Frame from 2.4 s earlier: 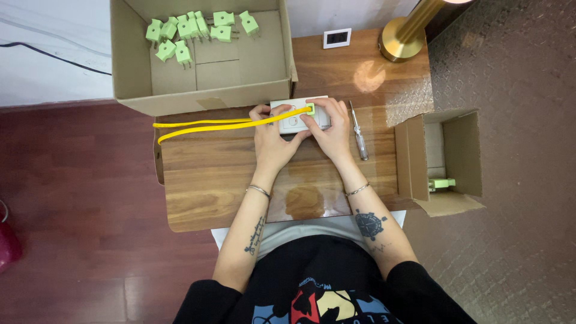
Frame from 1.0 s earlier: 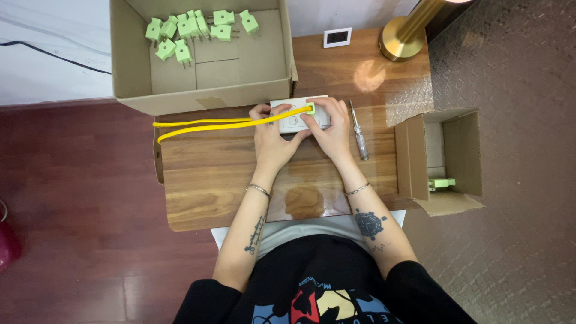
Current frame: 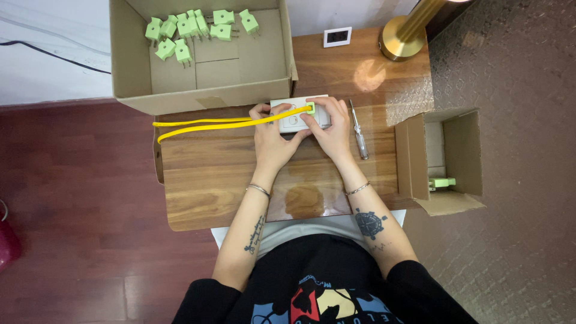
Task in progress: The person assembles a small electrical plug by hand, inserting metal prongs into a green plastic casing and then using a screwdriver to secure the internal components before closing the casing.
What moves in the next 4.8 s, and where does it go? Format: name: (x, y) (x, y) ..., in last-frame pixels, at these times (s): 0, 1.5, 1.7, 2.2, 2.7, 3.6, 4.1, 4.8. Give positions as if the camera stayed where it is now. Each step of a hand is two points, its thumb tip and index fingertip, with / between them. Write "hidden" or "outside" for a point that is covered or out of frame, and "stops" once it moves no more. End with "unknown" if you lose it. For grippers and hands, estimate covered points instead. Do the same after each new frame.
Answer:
right hand: (301, 114)/(308, 101) (332, 205)/(343, 214) (329, 201)/(337, 206) (319, 180)/(322, 180) (311, 140)/(309, 132) (304, 117)/(308, 97) stops

